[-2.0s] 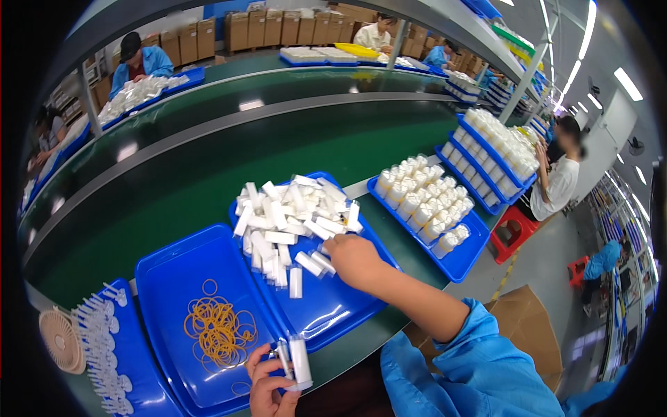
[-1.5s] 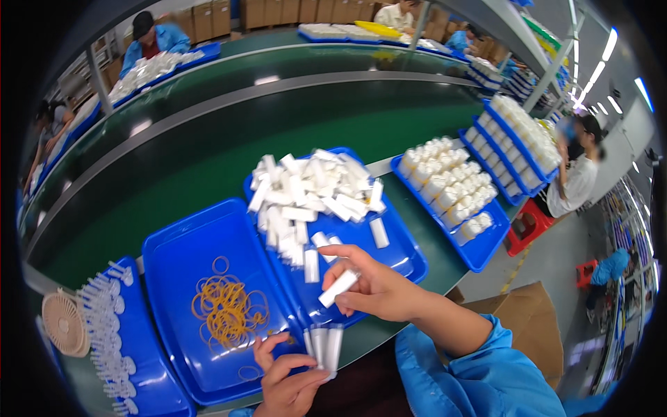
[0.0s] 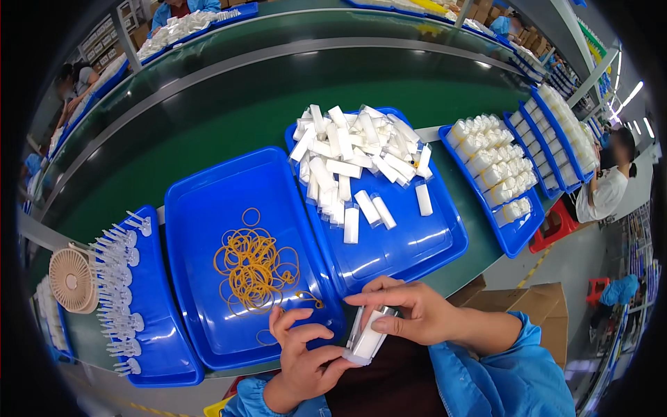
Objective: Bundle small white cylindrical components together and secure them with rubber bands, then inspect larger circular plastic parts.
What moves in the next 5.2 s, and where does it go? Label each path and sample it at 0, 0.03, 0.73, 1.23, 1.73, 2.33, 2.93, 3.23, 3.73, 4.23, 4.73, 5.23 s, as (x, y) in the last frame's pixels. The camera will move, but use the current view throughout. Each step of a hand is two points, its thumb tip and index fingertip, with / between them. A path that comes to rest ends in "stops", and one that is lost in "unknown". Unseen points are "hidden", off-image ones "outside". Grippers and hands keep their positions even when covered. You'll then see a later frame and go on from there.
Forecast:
clear pronged holder with bundle of white pieces: (366, 336) (366, 334) (346, 330) (363, 331) (362, 335) (366, 336) (352, 351) (308, 385) (268, 361) (237, 360) (301, 355) (348, 356)
small white wrapped piece: (384, 213) (384, 213) (393, 220) (371, 276) (375, 288) (378, 308) hidden hidden hidden hidden hidden hidden
yellow rubber band: hidden hidden hidden hidden hidden hidden hidden hidden (276, 243) (284, 310) (310, 374) hidden
left hand: (357, 362)/(353, 357) (357, 361)/(350, 356) (351, 357)/(350, 351) (362, 360)/(365, 354) (362, 363)/(363, 355) (363, 367)/(367, 362) (366, 380)/(306, 340) (344, 413)/(344, 325) (322, 378)/(309, 354) (295, 365)/(278, 346) (338, 340)/(268, 279) (353, 336)/(303, 323)
right hand: (373, 325)/(350, 301) (372, 326)/(349, 302) (391, 235)/(385, 200) (357, 277)/(345, 244) (357, 295)/(365, 274) (378, 303)/(375, 296) (363, 351)/(356, 342) (348, 406)/(320, 395) (291, 245)/(286, 240) (303, 308)/(300, 303) (355, 414)/(339, 412) (350, 359)/(332, 324)

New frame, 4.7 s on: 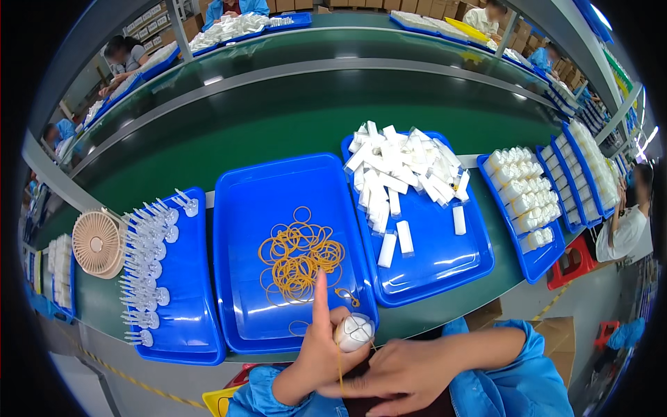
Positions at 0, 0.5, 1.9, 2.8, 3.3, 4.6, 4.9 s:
clear pronged holder with bundle of white pieces: (353, 334) (382, 339) (531, 227) (544, 235) stops
clear pronged holder with bundle of white pieces: hidden hidden hidden (382, 331) (384, 334) (364, 323) (364, 328)
small white wrapped piece: hidden hidden hidden (400, 276) (415, 299) (370, 316) (372, 322)
left hand: (368, 338)/(315, 272) (382, 336)/(351, 311) (164, 232)/(164, 220) (377, 353)/(381, 348) (381, 358)/(387, 350) (357, 350)/(352, 337) (360, 348)/(355, 331)
right hand: (377, 405)/(360, 404) (379, 355)/(369, 320) (520, 217)/(527, 208) (402, 273)/(385, 238) (418, 297)/(406, 263) (390, 288)/(377, 271) (401, 266)/(395, 262)

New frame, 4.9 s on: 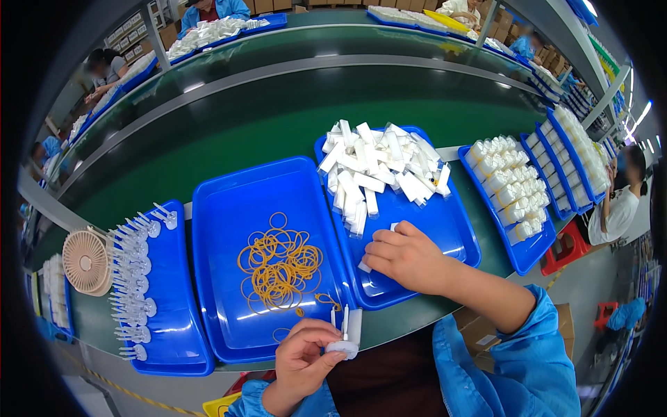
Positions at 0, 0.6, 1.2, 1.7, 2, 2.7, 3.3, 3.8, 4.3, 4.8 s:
clear pronged holder with bundle of white pieces: (345, 334) (361, 335) (366, 338) (370, 342) (363, 344) (358, 328) (360, 330) (371, 339) (355, 331) (352, 334)
small white wrapped piece: (353, 327) (369, 329) (374, 336) hidden hidden hidden hidden hidden hidden hidden
small white wrapped piece: (369, 261) (388, 280) (390, 297) (377, 336) (373, 338) hidden hidden hidden hidden hidden
small white wrapped piece: (396, 228) (396, 228) (396, 228) (396, 228) (396, 228) (390, 268) (384, 288) (374, 329) (363, 326) hidden
left hand: (343, 354)/(336, 337) (354, 358)/(346, 350) (357, 358)/(349, 348) (360, 363)/(350, 352) (351, 366)/(338, 344) (351, 357)/(355, 354) (355, 358)/(362, 353) (361, 360)/(353, 356) (351, 361)/(341, 350) (355, 365)/(354, 357)
right hand: (382, 267)/(375, 263) (392, 276)/(376, 257) (392, 292)/(371, 268) (377, 337)/(354, 314) (380, 344)/(359, 309) (389, 270)/(379, 259) (385, 288)/(367, 256) (374, 337)/(353, 305) (372, 289)/(358, 254) (366, 205)/(358, 173)

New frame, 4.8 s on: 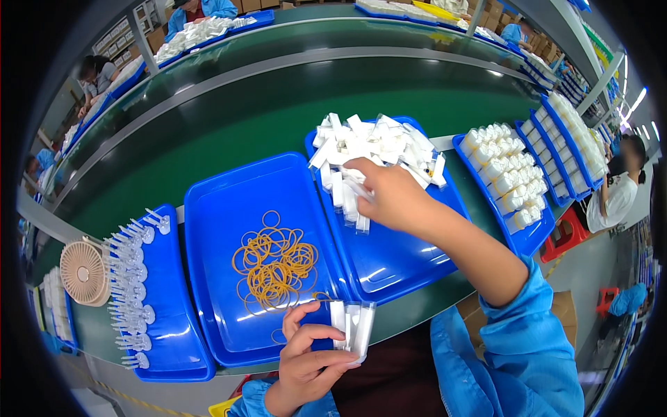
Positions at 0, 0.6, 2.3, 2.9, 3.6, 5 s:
clear pronged holder with bundle of white pieces: (352, 333) (366, 333) (326, 364) (284, 344) (319, 362) (348, 333)
small white wrapped piece: (357, 187) (372, 293) hidden hidden hidden hidden
yellow rubber band: hidden hidden hidden (301, 255) (357, 321) (340, 331)
left hand: (356, 364)/(355, 356) (367, 366)/(368, 360) (356, 390)/(351, 322) (320, 354)/(306, 344) (347, 368)/(315, 318) (367, 365)/(288, 289)
right hand: (361, 199)/(351, 166) (371, 291)/(347, 252) (335, 354)/(305, 347) (310, 255)/(310, 250) (407, 309)/(379, 326) (355, 360)/(352, 330)

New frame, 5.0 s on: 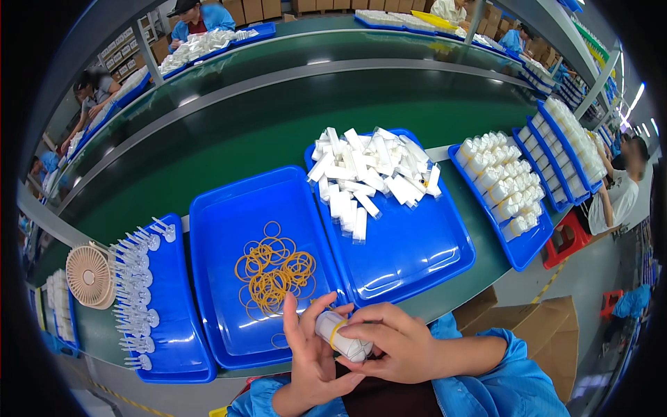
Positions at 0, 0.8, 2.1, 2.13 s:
clear pronged holder with bundle of white pieces: (343, 336) (563, 203) hidden hidden
yellow rubber band: (336, 334) (560, 202) hidden hidden
clear pronged holder: (165, 229) (165, 229) (166, 215) (164, 219)
left hand: (361, 367)/(287, 293) (215, 328)/(186, 288) (169, 239)/(165, 225) (168, 239)/(165, 225)
right hand: (351, 362)/(346, 332) (561, 204)/(573, 198) (388, 210)/(382, 201) (391, 215)/(383, 204)

